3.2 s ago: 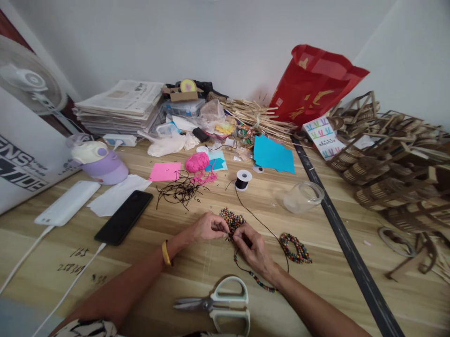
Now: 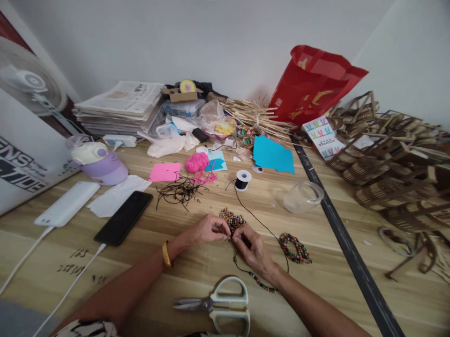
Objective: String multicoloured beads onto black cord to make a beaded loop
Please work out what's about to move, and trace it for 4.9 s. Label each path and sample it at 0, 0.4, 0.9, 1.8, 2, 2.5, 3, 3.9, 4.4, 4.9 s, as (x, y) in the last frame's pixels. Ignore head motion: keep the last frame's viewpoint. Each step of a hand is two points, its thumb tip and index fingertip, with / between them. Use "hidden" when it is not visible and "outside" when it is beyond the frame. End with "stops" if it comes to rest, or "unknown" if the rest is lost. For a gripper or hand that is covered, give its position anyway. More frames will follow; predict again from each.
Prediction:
black cord strung with multicoloured beads: (255, 276) (254, 276) (254, 277) (255, 277) (255, 277) (255, 277) (255, 277) (255, 277) (256, 278) (266, 287)
right hand: (235, 237)/(235, 243) (236, 237)/(235, 242) (236, 237)/(234, 243) (234, 238)/(234, 243) (233, 238)/(233, 244) (233, 239)/(233, 243) (231, 241)/(233, 241) (231, 243)/(233, 244) (241, 255)/(235, 258) (234, 262)/(231, 258)

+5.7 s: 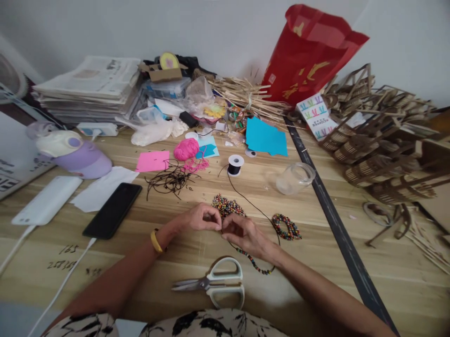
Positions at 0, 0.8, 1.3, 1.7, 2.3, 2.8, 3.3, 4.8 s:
black cord strung with multicoloured beads: (252, 260) (257, 269) (255, 265) (254, 266) (250, 257) (250, 256) (250, 256) (256, 254)
left hand: (221, 230)/(220, 229) (218, 227)/(216, 227) (219, 227)/(217, 227) (219, 225)/(217, 225) (209, 204)/(209, 205) (213, 208)/(212, 211) (217, 213)/(216, 216) (236, 246)/(235, 245)
right hand: (224, 236)/(224, 232) (222, 232)/(219, 233) (224, 228)/(220, 230) (226, 227)/(224, 232) (233, 215)/(233, 220) (234, 214)/(234, 219) (232, 216)/(232, 219) (247, 203)/(248, 210)

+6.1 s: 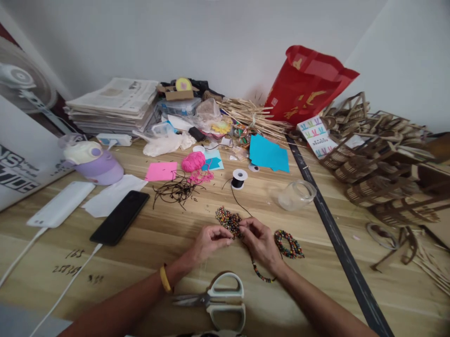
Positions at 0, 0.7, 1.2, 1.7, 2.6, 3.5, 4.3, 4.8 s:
right hand: (240, 229)/(240, 230) (238, 238)/(236, 243) stops

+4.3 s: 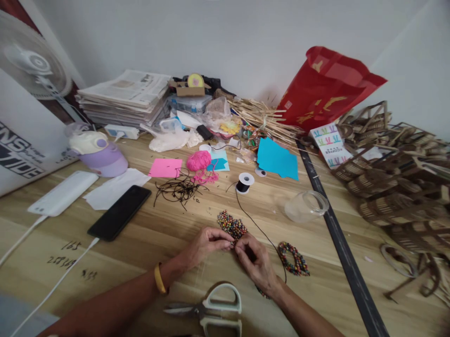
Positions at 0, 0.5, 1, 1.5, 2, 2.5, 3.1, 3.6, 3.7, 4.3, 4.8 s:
black cord strung with multicoloured beads: (262, 293) (262, 293) (262, 293) (262, 292) (262, 292) (262, 293) (262, 291) (258, 284) (261, 291) (265, 291) (265, 292)
right hand: (238, 248)/(237, 254) (239, 247)/(237, 253) (238, 247)/(237, 254) (238, 248)/(237, 253) (236, 249)/(236, 254) (234, 251)/(236, 252) (244, 253)/(248, 262) (248, 244)/(246, 250) (237, 255)/(237, 250) (237, 250)/(236, 250) (235, 254)/(235, 251)

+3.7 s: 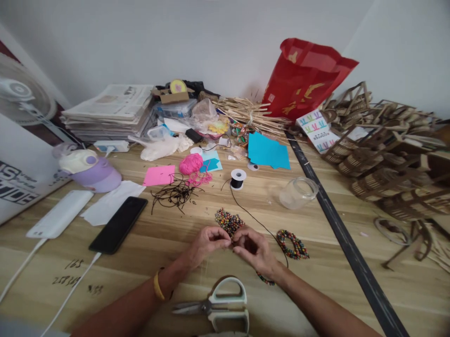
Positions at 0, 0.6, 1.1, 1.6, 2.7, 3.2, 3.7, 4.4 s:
black cord strung with multicoloured beads: (262, 278) (265, 278) (266, 279) (266, 277) (262, 273) (261, 273) (257, 269) (257, 272)
left hand: (232, 243)/(230, 243) (231, 239)/(227, 241) (232, 244)/(229, 245) (232, 242)/(232, 240) (228, 235)/(229, 235) (228, 233)/(228, 234) (227, 239)/(228, 240) (230, 241)/(230, 241)
right hand: (235, 248)/(236, 244) (235, 244)/(235, 244) (233, 248)/(234, 245) (237, 243)/(235, 246) (245, 232)/(238, 244) (249, 229)/(238, 242) (248, 232)/(237, 241) (244, 241)/(232, 256)

